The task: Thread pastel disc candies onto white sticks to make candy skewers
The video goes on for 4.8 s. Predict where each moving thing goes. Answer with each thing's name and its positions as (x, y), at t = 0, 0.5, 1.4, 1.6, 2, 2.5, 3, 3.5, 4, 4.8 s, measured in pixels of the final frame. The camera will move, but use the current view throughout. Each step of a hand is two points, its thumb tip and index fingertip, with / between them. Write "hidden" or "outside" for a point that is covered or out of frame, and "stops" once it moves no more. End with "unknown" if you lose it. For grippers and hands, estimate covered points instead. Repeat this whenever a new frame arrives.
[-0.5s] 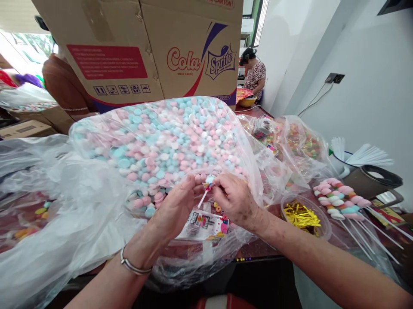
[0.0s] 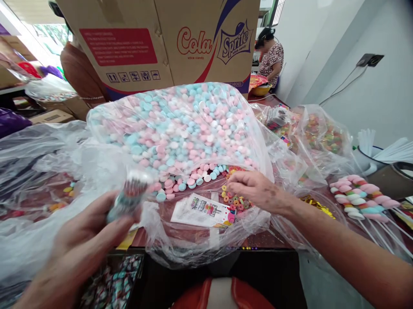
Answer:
pink, white and blue candy skewer: (356, 199) (356, 199) (356, 199) (356, 199) (356, 199) (356, 199) (319, 193) (277, 187) (266, 192) (268, 189)
clear printed candy wrapper: (208, 209) (208, 209) (219, 199) (219, 200) (223, 195) (221, 193) (219, 192) (220, 196) (216, 196) (215, 198)
left hand: (135, 213)/(138, 200) (155, 221)/(153, 215) (214, 193)/(213, 195) (220, 198)/(220, 197) (227, 191)/(223, 201) (222, 189)/(221, 195) (222, 190)/(222, 195) (222, 191)/(222, 199) (219, 188)/(217, 200) (217, 187)/(214, 201)
right hand: (230, 187)/(230, 194) (254, 194)/(258, 205) (232, 199)/(231, 199) (234, 197)/(232, 199) (240, 188)/(246, 202) (300, 174)/(295, 176) unknown

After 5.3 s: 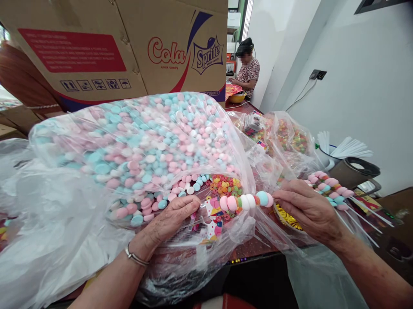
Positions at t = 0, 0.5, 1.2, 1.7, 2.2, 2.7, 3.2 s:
pink, white and blue candy skewer: (247, 202) (241, 211) (228, 210) (221, 221) (221, 220) (218, 217) (214, 219)
clear printed candy wrapper: (199, 215) (199, 220) (205, 220) (210, 227) (209, 225) stops
left hand: (200, 202)/(195, 217) (203, 206)/(197, 219) (221, 228)/(217, 227) (225, 238)/(225, 228) unknown
right hand: (282, 200)/(271, 199) (275, 205)/(266, 206) (258, 206)/(253, 209) (245, 210)/(246, 216) (248, 209)/(249, 215) (241, 210)/(242, 216) (242, 214)/(246, 222)

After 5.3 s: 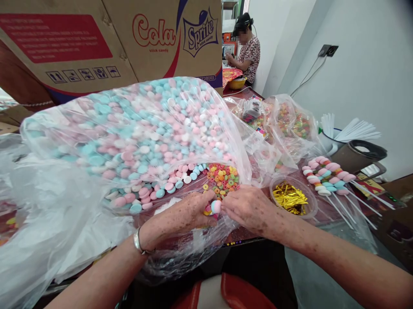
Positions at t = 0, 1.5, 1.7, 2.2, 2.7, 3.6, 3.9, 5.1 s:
pink, white and blue candy skewer: (208, 209) (205, 212) (205, 216) (200, 236) (196, 227) (202, 211) (203, 215) (212, 214)
clear printed candy wrapper: (206, 210) (205, 212) (205, 216) (200, 236) (196, 227) (202, 211) (203, 215) (212, 214)
left hand: (214, 217)/(213, 211) (216, 183)/(212, 191) (215, 186)/(212, 191) (216, 210)/(224, 218) (219, 203)/(214, 216) (215, 198)/(212, 206) (217, 200)/(214, 205) (224, 190)/(221, 196)
right hand: (225, 205)/(229, 211) (209, 197)/(213, 187) (211, 192)/(214, 196) (216, 205)/(214, 209) (221, 206)/(213, 199) (287, 188)/(285, 194) (291, 188)/(285, 191) (230, 196)/(227, 200)

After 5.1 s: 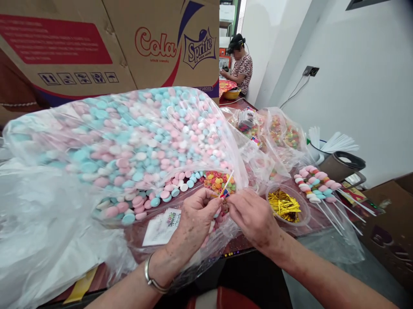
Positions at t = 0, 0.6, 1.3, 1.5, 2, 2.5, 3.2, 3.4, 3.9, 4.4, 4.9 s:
pink, white and blue candy skewer: (212, 223) (202, 229) (213, 236) (200, 177) (79, 263) hidden hidden hidden hidden hidden hidden
clear printed candy wrapper: (212, 223) (202, 229) (213, 236) (200, 177) (79, 263) hidden hidden hidden hidden hidden hidden
clear printed candy wrapper: hidden hidden hidden hidden (182, 229) (182, 229) (187, 209) (200, 201) (209, 208) (221, 207) (223, 206)
left hand: (223, 199)/(220, 205) (219, 226)/(217, 230) (167, 166)/(209, 177) (198, 185)/(210, 210) (91, 283)/(102, 252) (106, 278)/(106, 272) (182, 210)/(177, 222) (191, 203)/(187, 214) (212, 205)/(204, 217) (218, 206)/(212, 222) (219, 209)/(221, 220)
right hand: (229, 204)/(226, 208) (225, 223)/(223, 226) (213, 188)/(216, 199) (211, 187)/(212, 195) (224, 205)/(224, 214) (238, 211)/(238, 218) (230, 205)/(229, 208) (216, 204)/(215, 200) (225, 199)/(223, 206) (237, 194)/(245, 212) (319, 201)/(322, 208)

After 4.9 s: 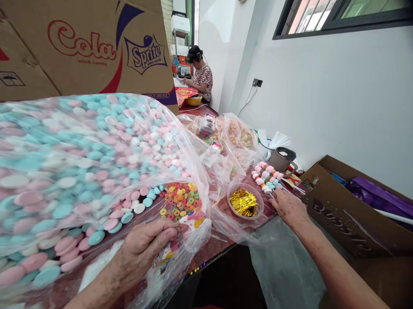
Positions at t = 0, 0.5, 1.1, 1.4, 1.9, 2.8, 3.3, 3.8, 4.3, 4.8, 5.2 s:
pink and white candy skewer: (260, 181) (255, 189) (215, 211) (215, 213) (215, 214) (201, 221) (197, 222) (195, 221) (192, 226) (218, 206) (211, 210)
clear printed candy wrapper: (177, 227) (164, 233) (155, 241) (158, 241) (140, 229) (167, 224) (160, 234) (164, 232) (168, 229) (156, 242) (158, 242)
left hand: (174, 232)/(178, 242) (167, 231)/(169, 247) (161, 233)/(158, 254) (164, 233)/(157, 258) (145, 222)/(146, 244) (174, 215)/(176, 227) (171, 212)/(179, 222) (172, 212)/(182, 216) (177, 219)/(178, 230) (160, 237)/(166, 245) (163, 237)/(170, 252)
right hand: (271, 195)/(274, 201) (277, 202)/(273, 196) (247, 205)/(238, 205) (248, 204)/(238, 205) (248, 203)/(239, 204) (231, 213)/(226, 212) (230, 215)/(221, 215) (227, 217)/(221, 215) (225, 217)/(215, 219) (247, 201)/(240, 202) (240, 203)/(233, 203)

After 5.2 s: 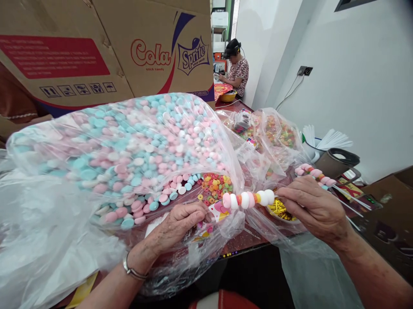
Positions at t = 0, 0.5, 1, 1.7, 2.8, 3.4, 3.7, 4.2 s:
pink and white candy skewer: (248, 200) (246, 204) (238, 215) (230, 217) (216, 222) (216, 218) (211, 221) hidden
clear printed candy wrapper: (203, 215) (201, 218) (208, 224) (206, 225) (201, 226) (203, 222) (201, 227) hidden
left hand: (206, 213)/(211, 226) (203, 210)/(206, 226) (211, 218)/(204, 235) (218, 237)/(210, 234) (216, 244)/(210, 231) (216, 243)/(212, 217) (204, 236)/(209, 225) (212, 225)/(223, 215)
right hand: (283, 198)/(275, 197) (280, 201)/(273, 200) (270, 208)/(264, 208) (263, 208)/(257, 209) (247, 206)/(246, 214) (246, 206)/(244, 219) (239, 211)/(242, 220) (226, 220)/(229, 230)

